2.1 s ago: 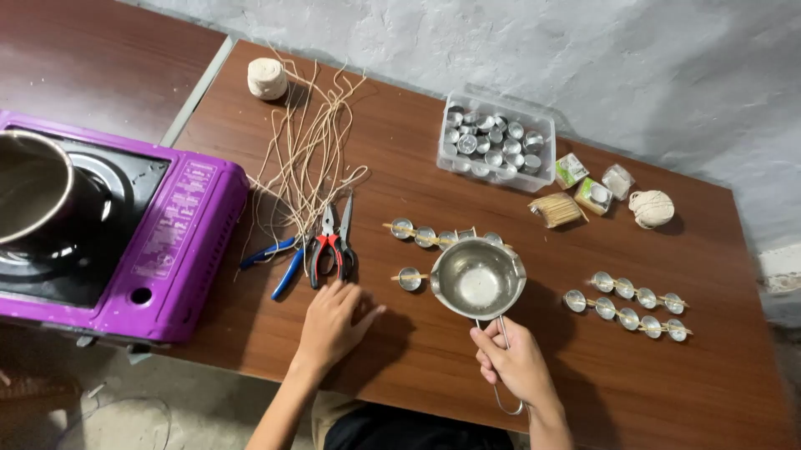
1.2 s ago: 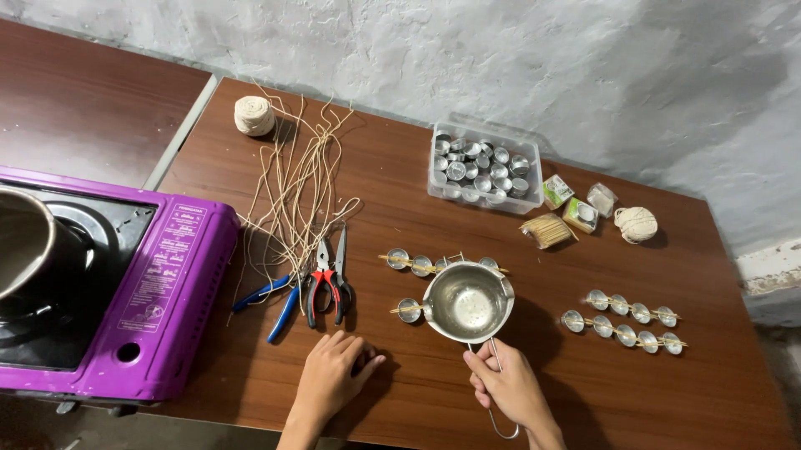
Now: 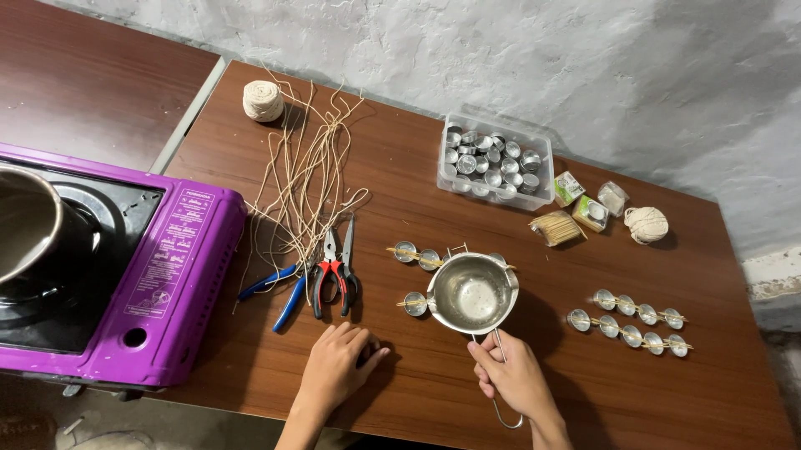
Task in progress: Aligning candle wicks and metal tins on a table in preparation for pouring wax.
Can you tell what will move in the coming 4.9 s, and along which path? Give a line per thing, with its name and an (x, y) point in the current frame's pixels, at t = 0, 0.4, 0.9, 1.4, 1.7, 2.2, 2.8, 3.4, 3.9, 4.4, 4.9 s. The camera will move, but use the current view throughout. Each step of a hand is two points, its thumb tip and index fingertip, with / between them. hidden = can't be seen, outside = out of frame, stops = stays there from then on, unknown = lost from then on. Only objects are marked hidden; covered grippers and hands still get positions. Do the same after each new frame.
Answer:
steel pouring pot with wire handle: (473, 295) (473, 297) (491, 307) (510, 313) (510, 313) (518, 316) (594, 334) (699, 387) (681, 375) (600, 327) (522, 311)
tealight tin with wick and toothpicks: (414, 304) (414, 304) (414, 304) (415, 301) (406, 292) (398, 280) stops
tealight tin with wick and toothpicks: (578, 320) (578, 320) (578, 320) (578, 320) (578, 320) (578, 320) (578, 320) (578, 320) (562, 319) (486, 328) (434, 323)
left hand: (387, 349)/(365, 355) (386, 349)/(364, 355) (413, 334)/(396, 306) (424, 315)/(404, 290) (411, 305)/(393, 278) (401, 293)/(386, 267) (441, 308)/(413, 277) (575, 346)/(576, 300) (562, 332)/(558, 306) (484, 344)/(481, 316) (435, 340)/(425, 309)
right hand: (470, 345)/(487, 363) (472, 346)/(490, 365) (497, 355)/(513, 373) (517, 364)/(532, 382) (515, 364)/(531, 380) (523, 366)/(536, 382) (597, 394)/(605, 409) (688, 446)/outside (672, 430)/(685, 449) (602, 383)/(615, 402) (530, 366)/(545, 380)

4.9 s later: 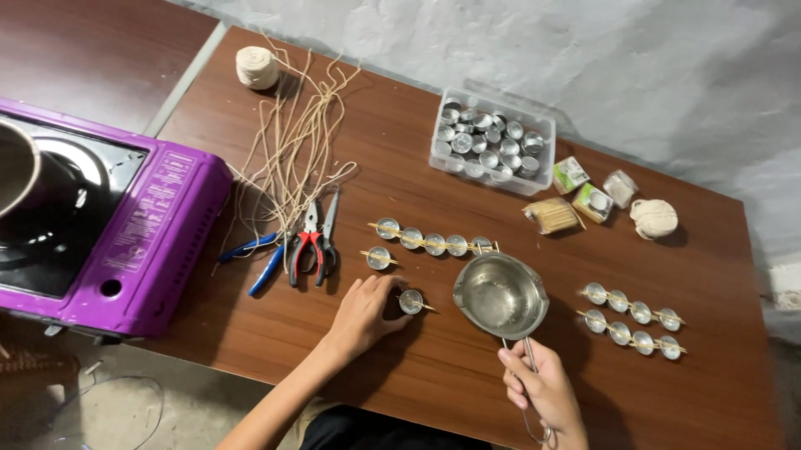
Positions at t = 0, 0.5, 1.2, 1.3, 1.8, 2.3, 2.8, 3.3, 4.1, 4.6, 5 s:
steel pouring pot with wire handle: (501, 296) (473, 295) (462, 293) (462, 291) (461, 291) (460, 292) (460, 291) (461, 288) (461, 290) (464, 289) (474, 296)
left hand: (411, 318)/(403, 287) (396, 320)/(391, 293) (380, 317)/(373, 311) (380, 317)/(372, 312) (380, 316)/(372, 311) (379, 316)/(372, 310) (380, 315)/(371, 311) (380, 315)/(372, 310) (380, 315)/(374, 311) (404, 334)/(371, 301) (413, 317)/(382, 292)
right hand: (501, 352)/(515, 367) (470, 348)/(486, 365) (458, 344)/(477, 362) (458, 344)/(475, 362) (457, 343)/(474, 362) (456, 344)/(474, 362) (455, 342)/(471, 362) (455, 341)/(473, 359) (455, 341)/(473, 360) (458, 341)/(475, 359) (470, 345)/(485, 361)

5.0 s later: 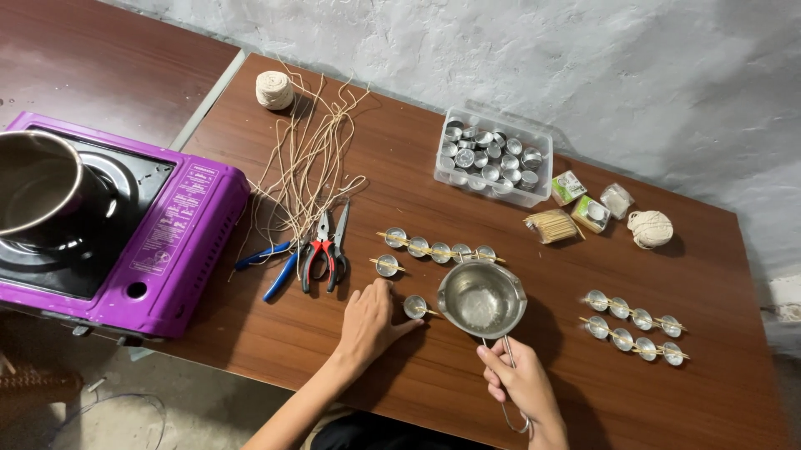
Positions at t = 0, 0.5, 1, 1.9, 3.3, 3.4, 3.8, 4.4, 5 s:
steel pouring pot with wire handle: (482, 300) (495, 306) stops
tealight tin with wick and toothpicks: (414, 306) (416, 290) (414, 279) (412, 277) stops
left hand: (422, 323)/(392, 298) (424, 304)/(386, 283) (424, 288)/(383, 271) (426, 281)/(389, 266) (423, 285)/(412, 267) (425, 287)/(415, 265) (379, 261)/(378, 247) (386, 262)/(387, 259) (377, 262)/(384, 259)
right hand: (479, 348)/(494, 364) (491, 357)/(508, 374) stops

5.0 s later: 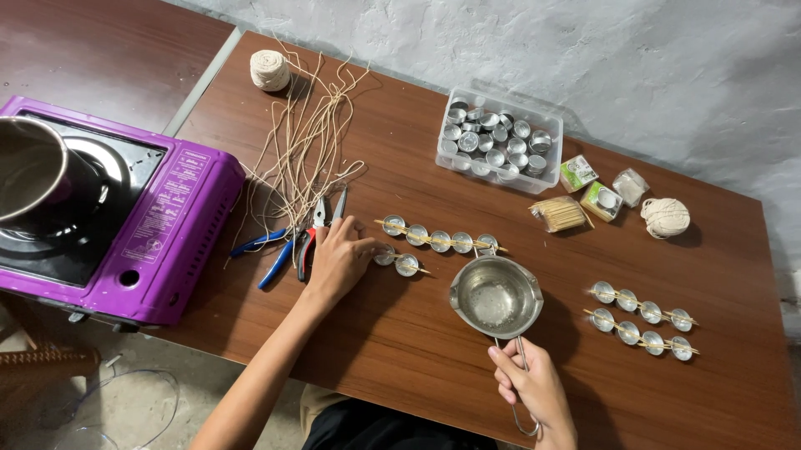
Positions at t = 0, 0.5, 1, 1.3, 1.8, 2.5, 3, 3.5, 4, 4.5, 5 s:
steel pouring pot with wire handle: (496, 297) (495, 298) (495, 297) (496, 298) (495, 298) (501, 300) (501, 300) (503, 302) (604, 366) (691, 432) (683, 419)
left hand: (375, 251)/(382, 248) (381, 252)/(383, 250) (378, 247)/(387, 243) (405, 288)/(405, 241) (417, 288)/(415, 253) (422, 270)/(417, 266) (427, 290)/(421, 253) (431, 292)/(424, 248) (538, 284)/(551, 264) (586, 306)/(607, 277) (582, 302)/(596, 283)
right hand: (491, 348)/(506, 365) (490, 349)/(505, 365) (490, 350)/(506, 366) (490, 349)/(506, 365) (490, 350)/(506, 366) (494, 352)/(510, 368) (495, 351)/(511, 368) (499, 354)/(515, 371) (593, 429)/(606, 446) outside outside

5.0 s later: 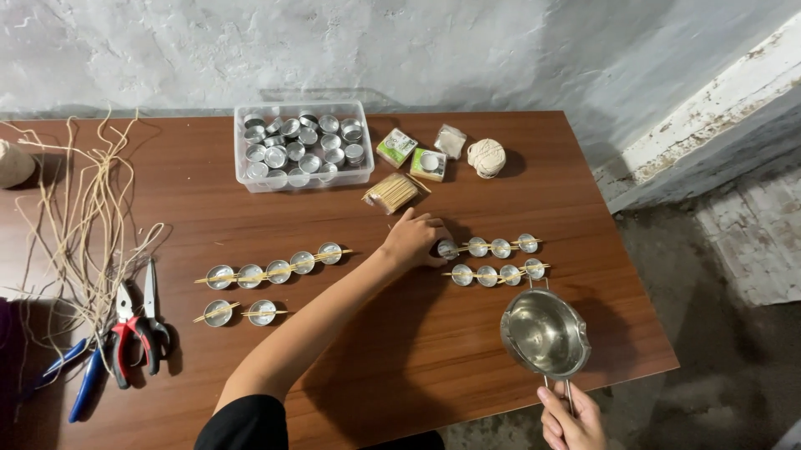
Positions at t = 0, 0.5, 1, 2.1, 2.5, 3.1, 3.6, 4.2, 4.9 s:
steel pouring pot with wire handle: (544, 334) (519, 314) (498, 312) (492, 312) (488, 311) (483, 309) (481, 308) stops
tealight tin with wick and toothpicks: (447, 249) (403, 276) (384, 297) (380, 283) stops
left hand: (444, 264)/(449, 241) (396, 291)/(399, 262) (392, 302)/(390, 290) (367, 267)/(369, 269) (380, 304)/(363, 270) (360, 278)/(359, 282) (357, 281)/(356, 282) (367, 283)/(357, 275) (387, 305)/(381, 262)
right hand: (541, 391)/(543, 401) (519, 372)/(538, 388) (499, 369)/(514, 386) (493, 371)/(505, 383) (490, 370)/(505, 382) (485, 366)/(500, 377) stops

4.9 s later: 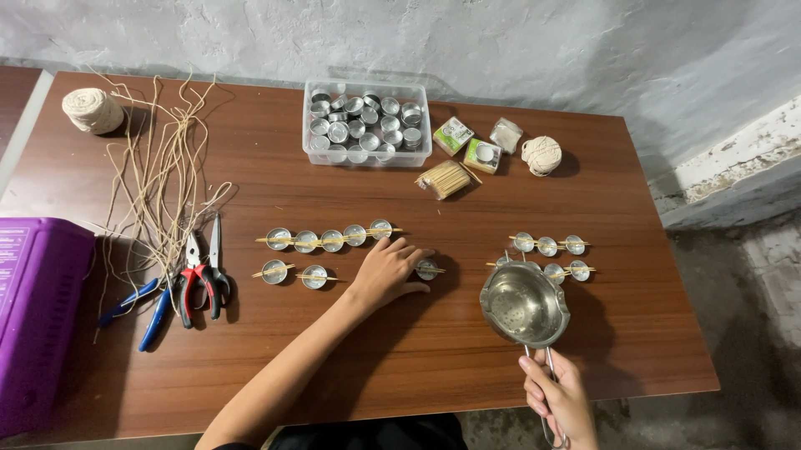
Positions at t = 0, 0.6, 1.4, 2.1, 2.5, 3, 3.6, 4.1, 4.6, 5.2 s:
steel pouring pot with wire handle: (524, 304) (492, 289) (451, 265) (443, 266) (440, 266) (440, 266) (439, 267) (438, 267) (444, 267) (463, 271)
tealight tin with wick and toothpicks: (427, 269) (405, 287) (392, 294) stops
left hand: (431, 290)/(431, 248) (408, 298)/(409, 260) (350, 338)/(329, 339) (331, 336)/(310, 340) (331, 336)/(310, 340) (331, 335)/(308, 340) (329, 336)/(308, 340) (329, 336)/(308, 340) (357, 335)/(329, 321) (397, 308)/(386, 263)
right hand: (522, 360)/(535, 372) (493, 343)/(509, 355) (456, 317)/(476, 329) (447, 317)/(468, 330) (446, 317)/(467, 330) (445, 318)/(465, 330) (445, 318)/(463, 330) (444, 319)/(462, 331) (449, 317)/(469, 328) (467, 321)/(483, 333)

